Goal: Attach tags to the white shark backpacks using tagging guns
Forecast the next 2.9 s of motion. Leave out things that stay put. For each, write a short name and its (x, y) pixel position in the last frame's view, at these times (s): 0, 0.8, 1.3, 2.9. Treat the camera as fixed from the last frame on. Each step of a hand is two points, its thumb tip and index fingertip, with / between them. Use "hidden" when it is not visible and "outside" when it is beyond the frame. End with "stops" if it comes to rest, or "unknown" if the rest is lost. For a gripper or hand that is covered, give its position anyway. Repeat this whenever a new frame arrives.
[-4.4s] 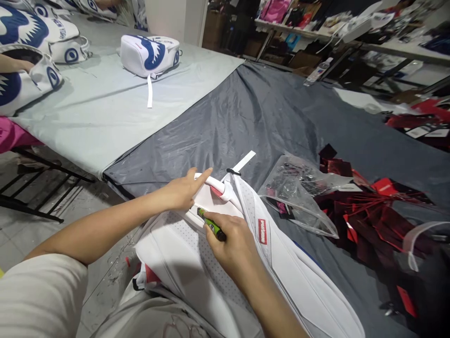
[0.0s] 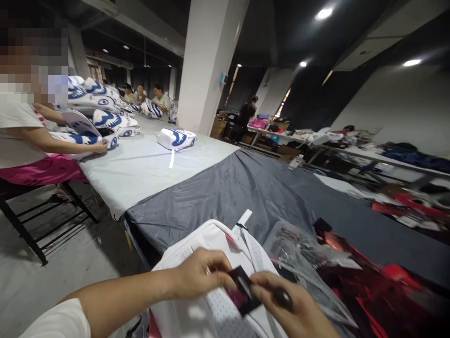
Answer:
white shark backpack: (211, 282) (229, 320) (223, 309) outside
green and black lighter: (283, 299) (242, 258) (220, 254) hidden
small black card: (243, 290) (223, 252) hidden hidden
left hand: (234, 271)/(227, 273) (202, 256)/(205, 248) (199, 251)/(200, 229) (205, 260)/(200, 239)
right hand: (256, 275)/(250, 280) (238, 258)/(228, 252) (224, 258)/(216, 261) unknown

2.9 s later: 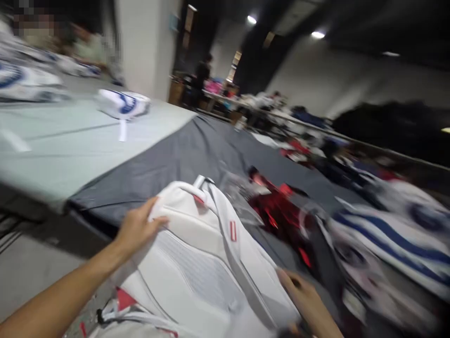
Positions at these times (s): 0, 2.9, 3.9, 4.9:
white shark backpack: (204, 268) (179, 239) (179, 212) (165, 209)
green and black lighter: hidden (210, 252) (205, 207) (198, 211)
left hand: (170, 218)/(165, 203) (220, 187)/(216, 186) (187, 173)/(183, 175) (178, 173)/(174, 180)

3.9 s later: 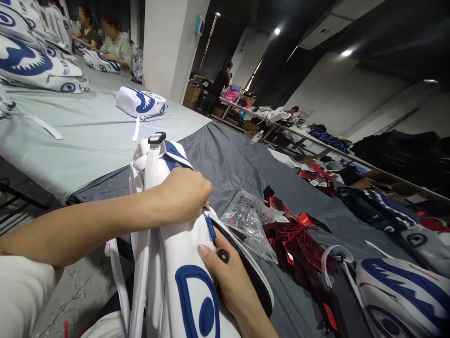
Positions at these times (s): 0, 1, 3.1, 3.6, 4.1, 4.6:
white shark backpack: (186, 253) (169, 245) (285, 267) (277, 265) (251, 263) (245, 258)
green and black lighter: (223, 254) (210, 253) hidden outside outside outside
left hand: (202, 200)/(196, 200) (192, 201)/(185, 209) outside/(286, 277) (246, 326)/(274, 292) (227, 219)/(224, 197) (210, 210)/(218, 206)
right hand: (203, 244)/(196, 222) (191, 245)/(187, 220) unknown

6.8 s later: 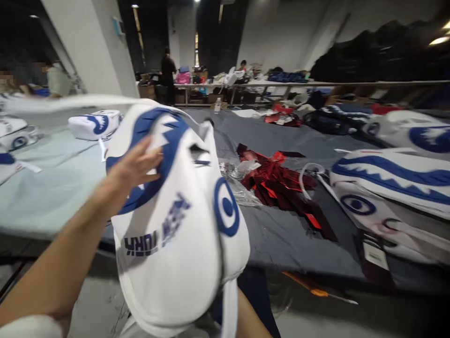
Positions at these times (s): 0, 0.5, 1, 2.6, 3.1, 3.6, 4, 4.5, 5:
white shark backpack: (179, 216) (190, 234) (150, 179) hidden hidden (157, 184) stops
green and black lighter: hidden hidden (237, 246) (233, 210) stops
dark red hang tag with barcode: hidden hidden hidden hidden (317, 219) (333, 181) (208, 245) hidden hidden
left hand: (138, 173)/(153, 144) (146, 201)/(141, 186) (157, 210)/(160, 202) unknown

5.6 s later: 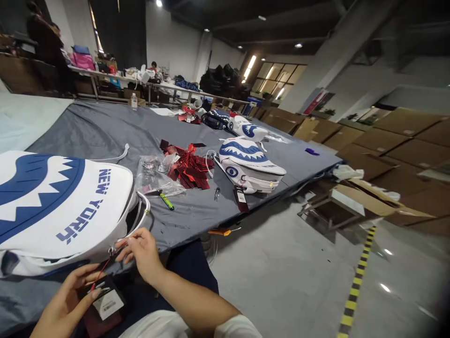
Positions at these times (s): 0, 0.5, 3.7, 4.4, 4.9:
dark red hang tag with barcode: (106, 306) (105, 279) (114, 286) (118, 279) (118, 277)
left hand: (98, 291)/(93, 267) (97, 280)/(104, 269) (108, 275)/(113, 273) (113, 278)/(117, 278) (111, 274)/(113, 274)
right hand: (128, 238)/(132, 238) (109, 265)/(111, 266) (114, 269)/(113, 270) (121, 270)/(116, 270) (117, 268)/(118, 266)

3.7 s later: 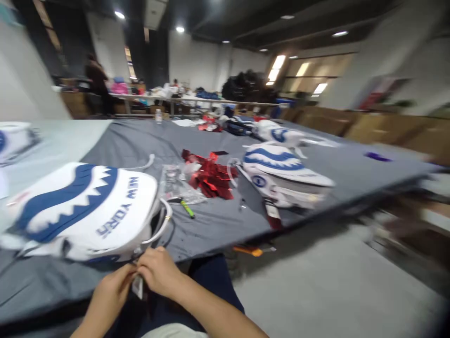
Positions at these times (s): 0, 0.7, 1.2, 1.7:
dark red hang tag with barcode: (138, 286) (141, 281) (142, 278) (143, 276)

